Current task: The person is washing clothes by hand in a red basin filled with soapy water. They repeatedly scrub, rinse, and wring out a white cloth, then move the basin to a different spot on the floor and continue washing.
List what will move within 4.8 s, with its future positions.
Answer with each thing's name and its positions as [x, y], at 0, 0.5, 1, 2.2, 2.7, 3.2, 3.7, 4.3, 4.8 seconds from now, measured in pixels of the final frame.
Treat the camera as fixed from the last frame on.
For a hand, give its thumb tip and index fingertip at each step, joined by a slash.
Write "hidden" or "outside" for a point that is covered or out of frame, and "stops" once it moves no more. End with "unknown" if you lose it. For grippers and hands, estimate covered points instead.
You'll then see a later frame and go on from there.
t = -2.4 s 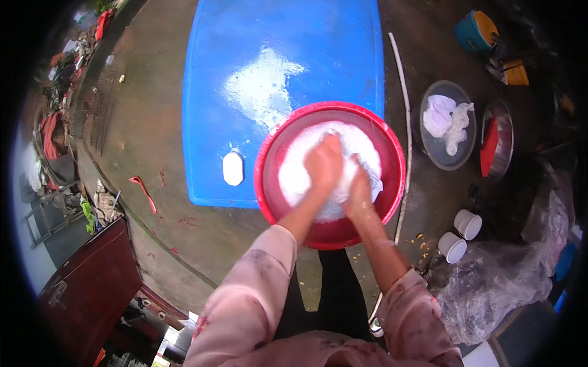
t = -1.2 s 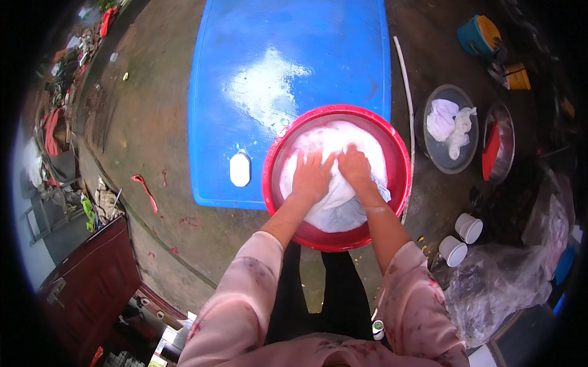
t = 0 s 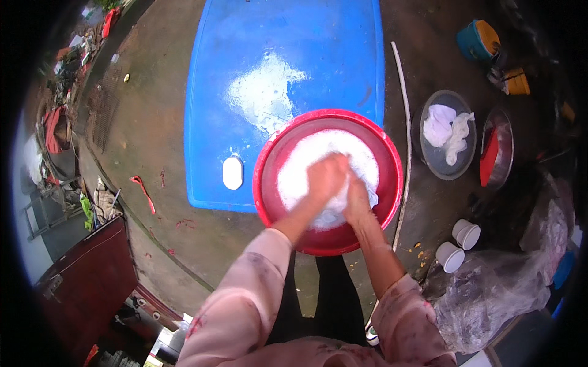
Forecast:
white cloth: [338, 191] [331, 179] [337, 189] [347, 174] [345, 179] [346, 176] [346, 207] [361, 204] [361, 206]
white soap bar: [232, 172] [232, 172] [232, 172] [232, 172] [240, 166] [338, 182] [331, 171] hidden hidden
left hand: [347, 160]/[341, 165] [316, 160]/[321, 141] [341, 141]/[336, 151] [359, 215]/[365, 198] [249, 177]/[231, 154] [357, 188]/[345, 167] [342, 179]/[342, 166] [360, 193]/[362, 178] [356, 179]/[354, 163]
right hand: [354, 165]/[341, 163] [343, 159]/[346, 150] [345, 148]/[329, 151] [357, 170]/[356, 150] [385, 177]/[354, 161] [359, 171]/[327, 162] [347, 193]/[331, 168] [377, 180]/[349, 165] [375, 182]/[342, 167]

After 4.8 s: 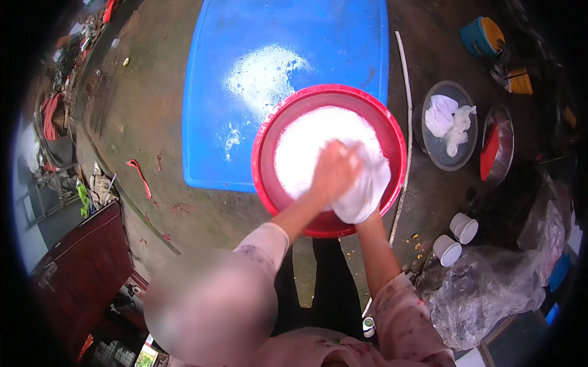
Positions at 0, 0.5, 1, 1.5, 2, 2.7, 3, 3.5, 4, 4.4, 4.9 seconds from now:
white cloth: [364, 185] [365, 161] [349, 187] [354, 166] [348, 175] [344, 167] [342, 162] [342, 173] [347, 160] [345, 163] [343, 155]
white soap bar: hidden hidden hidden hidden [229, 142] [238, 151] stops
left hand: [359, 158]/[357, 142] [379, 179]/[377, 159] [345, 150]/[334, 136] [384, 211]/[387, 185] [239, 140]/[224, 130] [361, 182]/[357, 178] [368, 171]/[358, 178] [344, 139]/[338, 148] [371, 163]/[363, 165] [336, 145]/[341, 137] [375, 155]/[367, 161]
right hand: [379, 161]/[345, 145] [381, 160]/[354, 145] [369, 157]/[338, 142] [379, 159]/[348, 145] [356, 159]/[330, 143] [366, 152]/[338, 154] [362, 144]/[342, 148] [359, 151]/[340, 146] [364, 143]/[344, 143] [376, 145]/[365, 139] [367, 153]/[356, 158]

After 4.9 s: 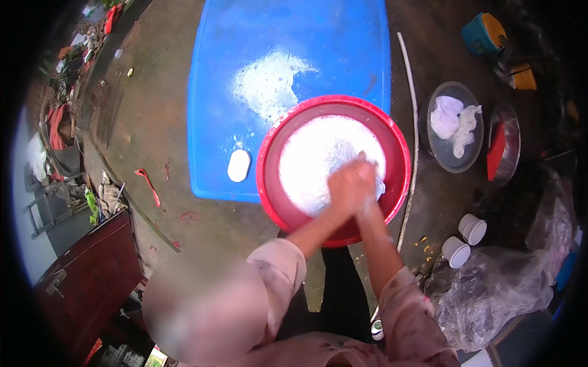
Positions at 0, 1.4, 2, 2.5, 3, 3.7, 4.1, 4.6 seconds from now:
white cloth: [342, 165] [344, 178] [345, 179] [346, 166] [344, 167] [346, 188] [341, 188] [351, 175]
left hand: [373, 164]/[365, 170] [341, 155]/[343, 159] [358, 162]/[350, 173] [367, 172]/[358, 177] [361, 165]/[356, 175] [358, 162]/[353, 169] [356, 155]/[353, 167] [381, 178]/[370, 185]
right hand: [366, 161]/[355, 167] [369, 160]/[360, 149] [364, 165]/[345, 154] [351, 165]/[345, 159] [359, 167]/[339, 156] [355, 167]/[343, 161] [355, 159]/[339, 155] [372, 158]/[354, 166]

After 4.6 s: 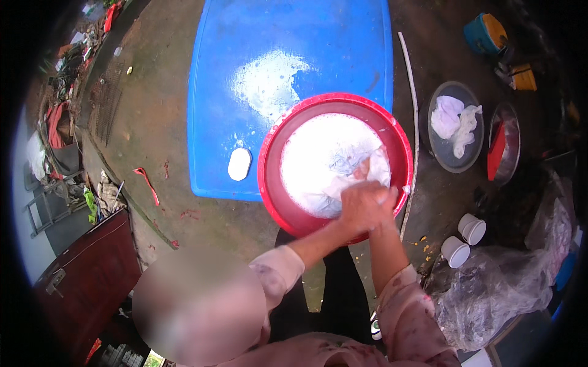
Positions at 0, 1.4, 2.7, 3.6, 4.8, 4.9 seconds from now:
white cloth: [351, 174] [349, 183] [333, 161] [339, 162] [396, 179] [395, 182]
left hand: [382, 177]/[371, 184] [351, 158]/[349, 168] [322, 167]/[328, 145] [386, 179]/[378, 174] [351, 172]/[348, 165] [349, 167]/[365, 159]
right hand: [373, 157]/[355, 165] [357, 164]/[344, 161] [345, 155]/[353, 133] [367, 158]/[347, 146] [437, 184]/[409, 172] [442, 188]/[415, 173]

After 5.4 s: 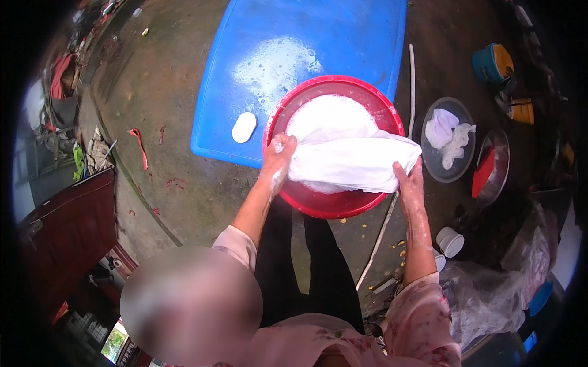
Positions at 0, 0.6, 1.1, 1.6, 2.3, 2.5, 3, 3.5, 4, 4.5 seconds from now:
white cloth: [349, 161] [336, 162] [344, 167] [364, 171] [380, 164] [369, 162] [372, 162] [348, 155] [354, 154] [330, 167]
left hand: [292, 136]/[295, 143] [328, 172]/[331, 149] [347, 204]/[350, 198] [346, 163]/[345, 158] [360, 188]/[366, 185] [314, 197]/[325, 191] [334, 163]/[341, 143] [361, 168]/[364, 157] [377, 168]/[371, 163] [356, 146]/[350, 146]
right hand: [397, 164]/[409, 148] [348, 166]/[350, 161] [372, 168]/[370, 161] [403, 166]/[401, 161] [411, 157]/[410, 154] [431, 159]/[429, 155] [424, 164]/[416, 154] [386, 160]/[372, 152] [369, 164]/[357, 153] [352, 155]/[359, 138]

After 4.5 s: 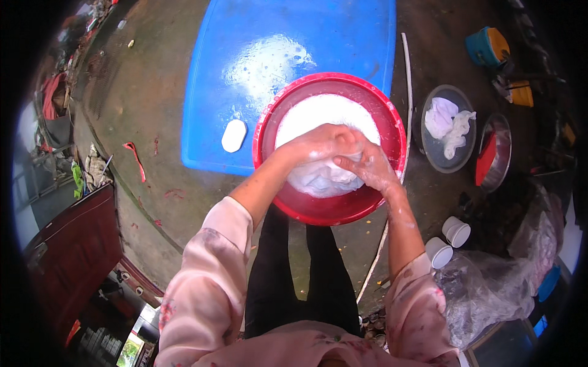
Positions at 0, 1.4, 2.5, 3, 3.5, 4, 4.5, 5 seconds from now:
white cloth: [325, 171] [329, 164] [338, 141] [337, 146] [333, 169] [339, 147] [330, 145] [335, 171]
left hand: [351, 147]/[345, 146] [340, 126]/[343, 135] [372, 156]/[358, 162] [375, 147]/[365, 154] [355, 131]/[352, 144] [370, 169]/[365, 169] [349, 147]/[346, 153] [344, 130]/[341, 141]
right hand: [347, 157]/[354, 137] [350, 139]/[337, 149] [361, 140]/[347, 138] [363, 151]/[349, 146] [351, 153]/[341, 147] [361, 139]/[345, 139] [346, 144]/[343, 140] [358, 144]/[345, 154]

